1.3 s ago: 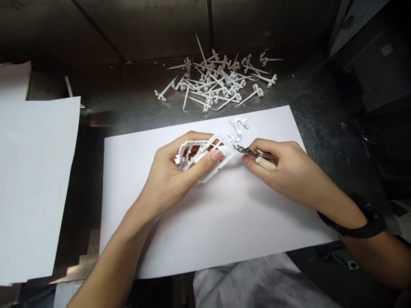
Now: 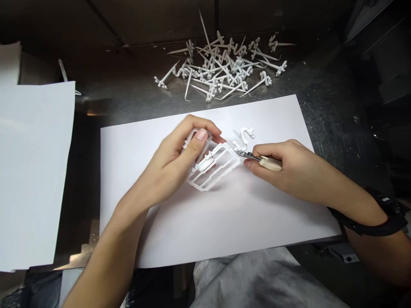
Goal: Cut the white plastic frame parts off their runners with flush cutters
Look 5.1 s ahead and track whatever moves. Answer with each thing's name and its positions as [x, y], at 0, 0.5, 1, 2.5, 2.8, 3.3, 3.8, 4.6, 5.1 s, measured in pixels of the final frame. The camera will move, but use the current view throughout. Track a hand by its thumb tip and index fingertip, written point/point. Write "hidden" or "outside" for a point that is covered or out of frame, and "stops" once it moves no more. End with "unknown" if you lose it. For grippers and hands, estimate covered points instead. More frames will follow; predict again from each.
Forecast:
flush cutters with cream handles: [258, 159] [258, 163] [258, 165] [257, 158] [266, 145] [262, 150] [277, 129] [273, 125] [275, 123]
white plastic frame part: [194, 147] [207, 167] [207, 166] [201, 160] [194, 161] [215, 176] [209, 158] [222, 162] [222, 162]
white plastic frame part: [215, 167] [219, 173] [217, 173] [210, 164] [198, 149] [225, 169] [244, 168] [249, 163] [249, 162]
white S-shaped plastic runner: [246, 137] [243, 142] [244, 144] [257, 135] [257, 131] [237, 99] stops
left hand: [211, 129]/[218, 135] [237, 170]/[236, 171] [238, 167]/[241, 172] [227, 148]/[228, 160] [194, 118]/[218, 144] [229, 147]/[237, 154] [206, 128]/[223, 128] [219, 139]/[240, 136] [218, 138]/[237, 135]
right hand: [248, 164]/[272, 175] [243, 169]/[264, 182] [243, 171]/[255, 187] [243, 158]/[267, 176] [275, 151]/[270, 151] [241, 150]/[253, 164] [250, 136]/[265, 154] [252, 132]/[270, 150] [254, 132]/[268, 152]

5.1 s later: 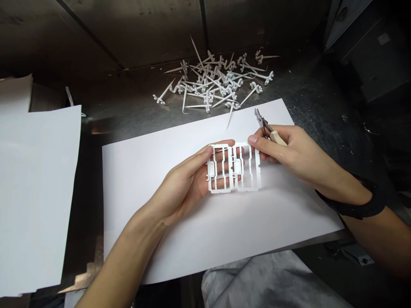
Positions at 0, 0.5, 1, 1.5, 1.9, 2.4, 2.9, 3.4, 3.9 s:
flush cutters with cream handles: [267, 129] [268, 129] [268, 129] [266, 132] [263, 136] [267, 133] [280, 125] [291, 121] [269, 134]
white plastic frame part: [221, 169] [221, 170] [221, 170] [220, 169] [217, 168] [201, 174] [198, 178] [203, 172] [212, 174]
white plastic frame part: [247, 167] [248, 168] [247, 167] [248, 173] [240, 173] [242, 179] [329, 148] [343, 130] [247, 170]
left hand: [216, 147]/[234, 142] [216, 147]/[235, 143] [216, 148]/[236, 145] [215, 148]/[232, 143] [216, 148]/[228, 143] [196, 141]/[221, 146] [196, 142]/[225, 145] [210, 143]/[212, 155] [228, 153]/[227, 147]
right hand: [249, 139]/[264, 156] [249, 138]/[257, 153] [249, 140]/[252, 147] [247, 145]/[251, 151] [240, 150]/[237, 150] [245, 150]/[248, 156] [271, 130]/[271, 134] [290, 112]/[286, 123] [247, 139]/[248, 147]

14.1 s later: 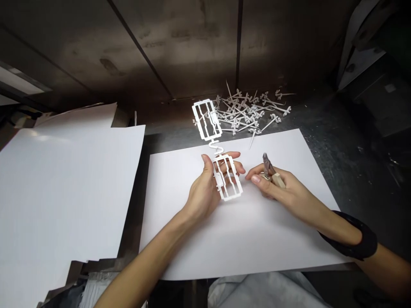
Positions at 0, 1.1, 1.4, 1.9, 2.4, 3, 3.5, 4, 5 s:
flush cutters with cream handles: [271, 172] [270, 178] [267, 179] [264, 183] [263, 184] [269, 187] [271, 167] [272, 167] [269, 169]
pair of white plastic frames joined by a runner: [216, 148] [228, 147] [228, 146] [226, 151] [226, 152] [216, 153] [211, 151] [211, 151] [219, 155]
left hand: [208, 151]/[238, 156] [225, 156]/[248, 158] [223, 155]/[250, 158] [220, 159]/[248, 162] [219, 163]/[247, 166] [220, 164]/[228, 165] [198, 147]/[223, 165] [211, 151]/[223, 166] [213, 153]/[230, 171]
right hand: [252, 175]/[250, 182] [250, 186]/[256, 193] [249, 189]/[254, 193] [246, 190]/[255, 194] [245, 192]/[254, 195] [249, 186]/[245, 186] [255, 174]/[252, 175] [254, 173]/[252, 175] [253, 176]/[250, 178]

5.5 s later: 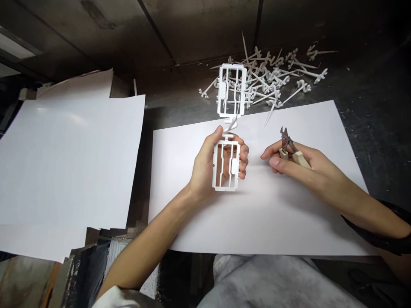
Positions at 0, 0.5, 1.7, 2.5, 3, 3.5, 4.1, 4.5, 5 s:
flush cutters with cream handles: [290, 147] [290, 147] [289, 147] [289, 147] [305, 134] [300, 136] [298, 136] [293, 138] [290, 142]
pair of white plastic frames joined by a runner: [229, 128] [228, 129] [228, 128] [226, 130] [237, 137] [244, 145] [222, 124] [225, 119] [238, 113]
left hand: [222, 126]/[243, 147] [222, 125]/[241, 145] [219, 123]/[241, 145] [213, 124]/[239, 141] [228, 128]/[248, 152] [229, 132]/[252, 164] [218, 131]/[241, 146] [246, 135]/[232, 143] [250, 141]/[248, 138]
right hand: [268, 156]/[263, 158] [268, 156]/[264, 159] [267, 157]/[264, 161] [267, 157]/[265, 161] [278, 145]/[274, 151] [278, 146]/[275, 152] [277, 145]/[274, 152] [272, 148]/[267, 154] [264, 149]/[271, 160]

